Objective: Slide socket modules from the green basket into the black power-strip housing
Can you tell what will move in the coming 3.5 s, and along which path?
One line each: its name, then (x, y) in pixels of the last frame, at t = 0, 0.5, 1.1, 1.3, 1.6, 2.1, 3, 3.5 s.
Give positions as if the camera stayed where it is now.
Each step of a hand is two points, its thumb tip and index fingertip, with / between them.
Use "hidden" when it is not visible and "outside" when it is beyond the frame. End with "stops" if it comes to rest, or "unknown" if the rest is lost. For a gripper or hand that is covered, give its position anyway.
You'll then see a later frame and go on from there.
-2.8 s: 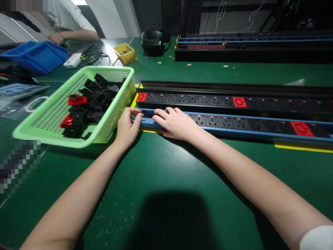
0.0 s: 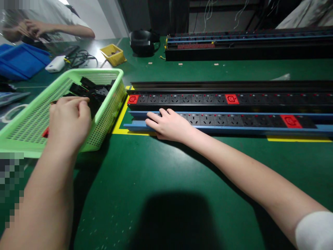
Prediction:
black socket module: hidden (79, 94) (86, 103) (88, 106) (90, 105) (94, 106) (126, 127) (121, 116)
left hand: (86, 104)/(93, 102) (88, 99)/(71, 83) unknown

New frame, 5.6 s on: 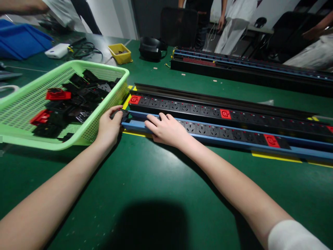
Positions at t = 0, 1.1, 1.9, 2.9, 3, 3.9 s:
black socket module: hidden (126, 117) (126, 117) (134, 118) (136, 118) (142, 120)
right hand: (154, 132)/(148, 124) (153, 132)/(148, 124) (155, 131)/(147, 121) (155, 132)/(150, 113) stops

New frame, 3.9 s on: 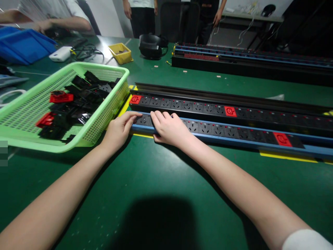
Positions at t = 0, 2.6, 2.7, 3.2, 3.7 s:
left hand: (134, 118)/(140, 116) (88, 113)/(65, 113) (88, 112)/(62, 113) (84, 112)/(72, 112) (84, 113)/(74, 116)
right hand: (157, 131)/(152, 112) (155, 133)/(142, 119) stops

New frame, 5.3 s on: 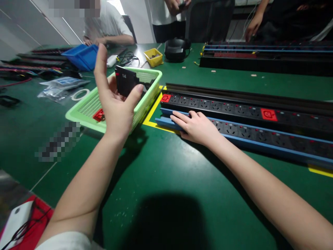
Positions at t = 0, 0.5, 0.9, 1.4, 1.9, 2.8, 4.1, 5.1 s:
black socket module: (126, 82) (158, 110) (157, 113) (155, 113) (156, 113) (158, 113) (165, 114) (170, 116)
left hand: (148, 92)/(111, 51) (170, 114)/(155, 98) (156, 106)/(155, 105) (152, 107)/(155, 108) (153, 105)/(155, 107) (154, 106)/(159, 106) (165, 113)/(156, 117) (166, 113)/(163, 115)
right hand: (182, 130)/(172, 116) (182, 130)/(171, 116) (182, 131)/(172, 116) (182, 130)/(172, 116) (182, 130)/(172, 116) (183, 130)/(175, 112) (183, 130)/(177, 111) (183, 129)/(180, 111)

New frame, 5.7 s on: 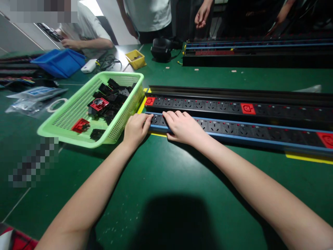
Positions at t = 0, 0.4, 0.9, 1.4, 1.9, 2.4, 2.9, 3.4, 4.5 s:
black socket module: hidden hidden hidden hidden hidden hidden (98, 107) (135, 109) (139, 115)
left hand: (150, 119)/(152, 118) (149, 120)/(147, 116) (151, 120)/(152, 116) (111, 106)/(109, 103) (114, 122)/(112, 116) (116, 119)/(109, 115) (114, 110)/(102, 102) (128, 106)/(136, 107) (138, 111)/(136, 104)

